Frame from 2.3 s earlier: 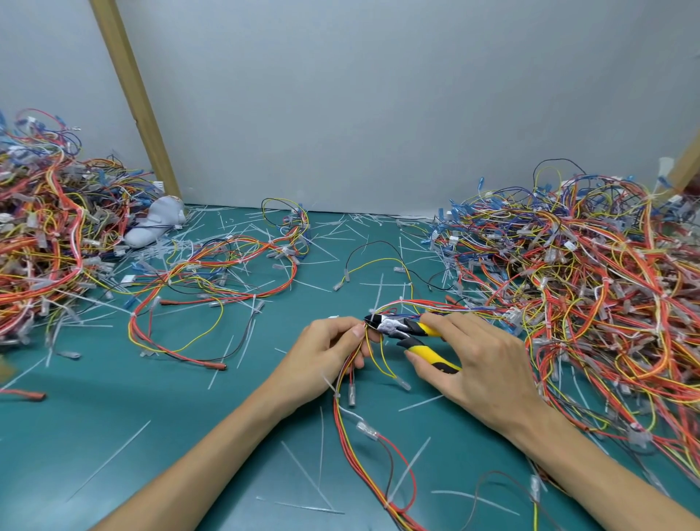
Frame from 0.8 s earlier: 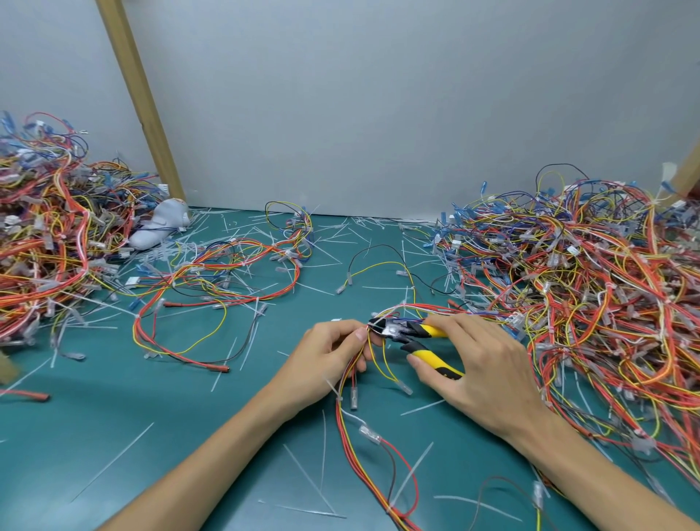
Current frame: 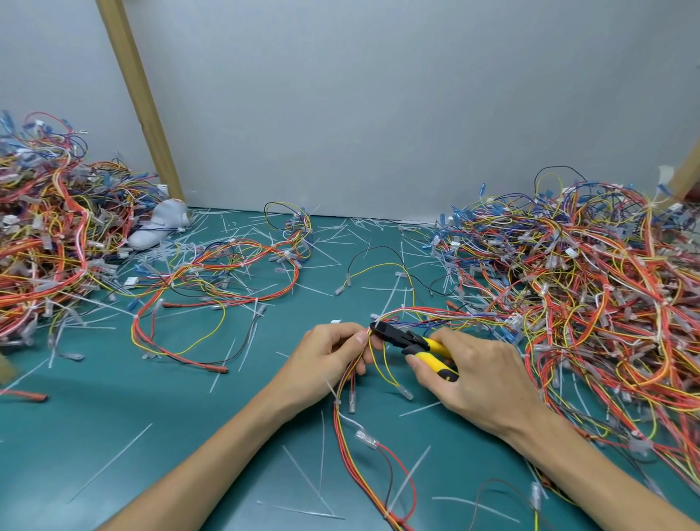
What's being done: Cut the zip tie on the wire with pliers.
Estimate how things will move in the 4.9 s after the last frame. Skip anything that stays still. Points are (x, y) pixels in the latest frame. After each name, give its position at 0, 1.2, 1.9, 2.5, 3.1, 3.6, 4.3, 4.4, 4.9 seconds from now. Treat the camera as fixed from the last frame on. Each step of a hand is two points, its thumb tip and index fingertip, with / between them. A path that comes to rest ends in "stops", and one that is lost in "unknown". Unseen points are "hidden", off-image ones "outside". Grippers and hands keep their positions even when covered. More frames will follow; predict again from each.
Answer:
yellow and black cutting pliers: (415, 345) (416, 346) (432, 328) (442, 321) (459, 312) (463, 318) (467, 315) stops
red and yellow wire harness: (353, 355) (355, 355) (358, 347) (356, 341) (353, 346) (349, 345) (328, 331) (328, 331) (333, 338)
left hand: (365, 332)/(381, 352) (365, 333)/(381, 352) (364, 328)/(382, 344) (360, 326)/(380, 341) (357, 325)/(377, 340) (355, 322)/(375, 336) (305, 269)/(316, 271) (271, 276)/(287, 279) (345, 373)/(322, 362)
right hand: (415, 359)/(438, 358) (413, 358)/(443, 364) (428, 338)/(439, 343) (441, 328)/(447, 346) (465, 310)/(437, 323) (472, 321)/(435, 318) (476, 316)/(440, 315) stops

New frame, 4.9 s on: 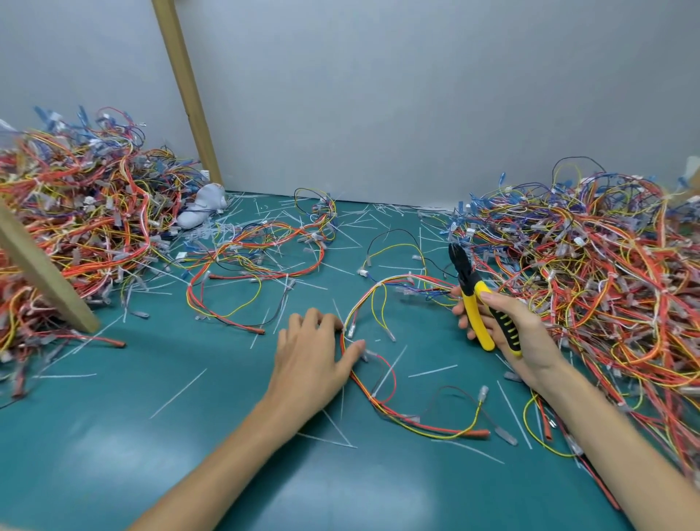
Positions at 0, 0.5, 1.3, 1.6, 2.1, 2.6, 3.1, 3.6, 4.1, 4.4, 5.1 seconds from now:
yellow and black cutting pliers: (477, 293) (473, 288) (425, 234) (457, 266) (447, 297) (445, 305) (441, 307) (442, 310) (443, 309) (452, 299) (450, 296)
red and yellow wire harness: (353, 310) (391, 302) (401, 298) (397, 302) (393, 309) (393, 307) (390, 310) (389, 309) (389, 306) (390, 304) (383, 293)
left hand: (362, 339)/(343, 330) (375, 328)/(389, 310) (391, 325)/(399, 336) (391, 321)/(391, 336) (389, 322)/(389, 335) (382, 323)/(386, 334) (381, 324)/(385, 335) (383, 323)/(386, 335) (381, 320)/(384, 332) (383, 320)/(384, 332) (376, 319)/(386, 315)
right hand: (483, 293)/(450, 293) (472, 279)/(450, 290) (421, 240)/(427, 253) (452, 285)/(462, 260) (443, 317)/(460, 298) (439, 322)/(459, 311) (437, 325)/(460, 312) (437, 327)/(459, 314) (438, 324)/(462, 315) (448, 325)/(476, 307) (445, 326)/(467, 299)

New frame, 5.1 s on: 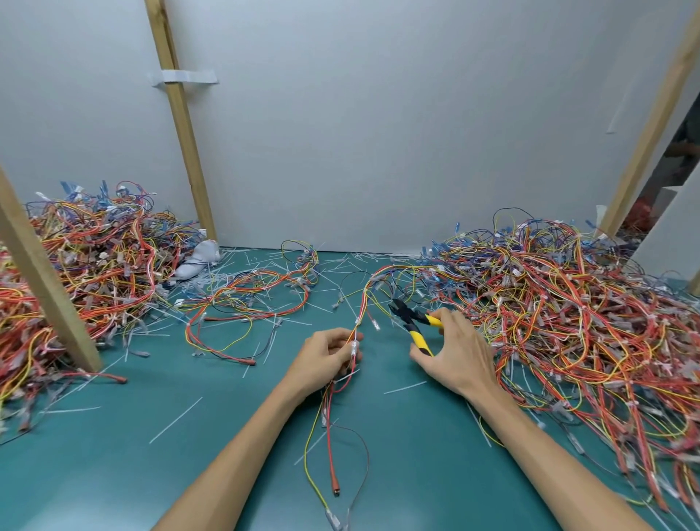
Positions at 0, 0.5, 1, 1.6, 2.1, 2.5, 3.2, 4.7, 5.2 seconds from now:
yellow and black cutting pliers: (415, 321) (398, 332) (394, 335) (395, 340) (387, 345) stops
red and yellow wire harness: (359, 322) (363, 327) (364, 330) (363, 322) (364, 336) stops
left hand: (353, 343)/(362, 340) (359, 347)/(364, 352) (348, 346)/(359, 348) (349, 323)/(351, 325) (341, 328)/(347, 338) (337, 327)/(345, 337) (334, 329)/(343, 338) (341, 343)/(340, 357) (338, 344)/(340, 356)
right hand: (412, 347)/(430, 323) (403, 355)/(412, 322) (399, 355)/(404, 324) (396, 337)/(413, 368) (392, 348)/(399, 363) (387, 360)/(388, 337) (385, 358)/(388, 338) (381, 363)/(402, 358) (385, 362)/(395, 340)

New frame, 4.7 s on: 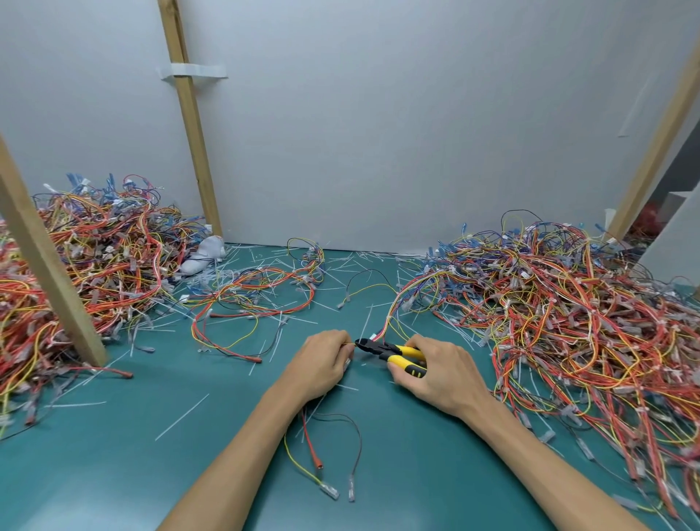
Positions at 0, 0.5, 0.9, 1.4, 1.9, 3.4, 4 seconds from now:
right hand: (389, 363)/(409, 358) (393, 363)/(402, 340) (392, 365)/(401, 345) (391, 365)/(401, 350) (393, 359)/(416, 365) (394, 366)/(403, 343) (397, 365)/(409, 346)

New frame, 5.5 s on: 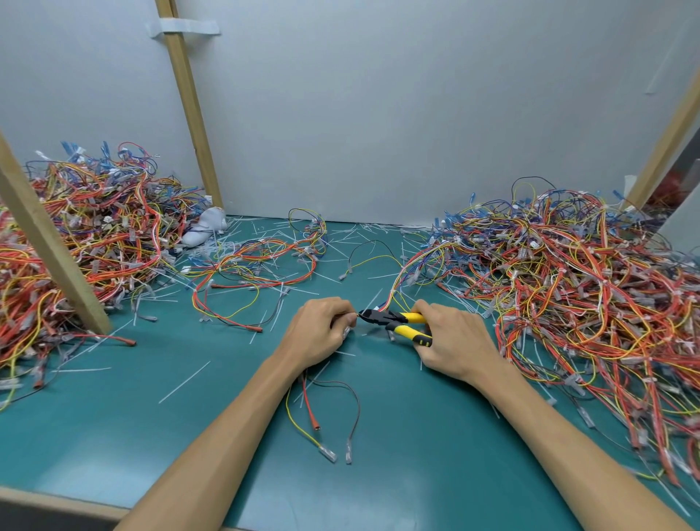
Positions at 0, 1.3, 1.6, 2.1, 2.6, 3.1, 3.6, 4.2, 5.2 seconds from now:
yellow and black cutting pliers: (397, 322) (397, 324) (397, 324) (398, 323) (398, 323) (406, 308) (421, 291) (425, 289) (434, 286)
red and yellow wire harness: (377, 311) (373, 313) (373, 312) (375, 311) (376, 311) (369, 312) (368, 306) (363, 291) (341, 278)
left hand: (350, 315)/(353, 326) (351, 316)/(352, 327) (351, 317)/(352, 327) (350, 316)/(353, 326) (349, 317)/(353, 326) (350, 314)/(352, 324) (358, 307)/(365, 322) (354, 296)/(368, 300) (347, 308)/(342, 281)
right hand: (405, 337)/(416, 323) (421, 343)/(432, 332) (421, 343)/(430, 332) (425, 345)/(433, 334) (425, 346)/(433, 334) (419, 327)/(425, 314) (419, 309)/(425, 291) (418, 305)/(425, 291) (427, 299)/(437, 292)

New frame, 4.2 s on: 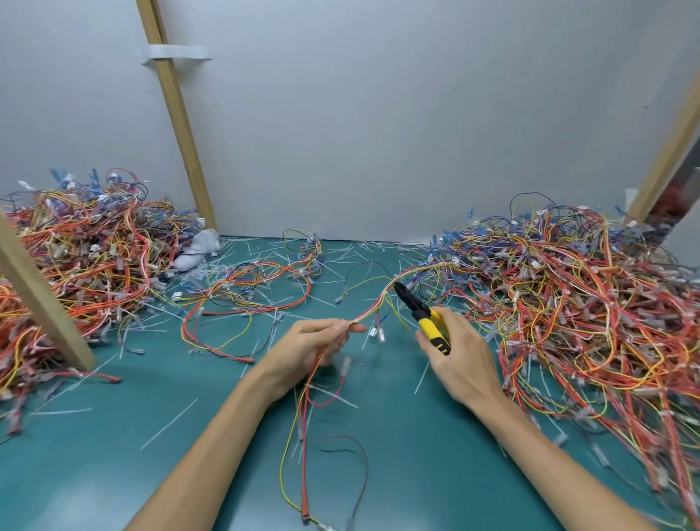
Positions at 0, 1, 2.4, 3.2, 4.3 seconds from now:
yellow and black cutting pliers: (423, 315) (433, 311) (419, 319) (390, 360) (399, 351)
red and yellow wire harness: (358, 320) (335, 304) (338, 306) (334, 312) (337, 317)
left hand: (348, 327)/(364, 329) (342, 336)/(336, 307) (353, 342)/(340, 341) (349, 341)/(332, 349) (362, 353)/(362, 352)
right hand: (417, 332)/(423, 317) (426, 326)/(436, 318) (415, 339)/(420, 316) (402, 370)/(394, 340) (418, 366)/(411, 353)

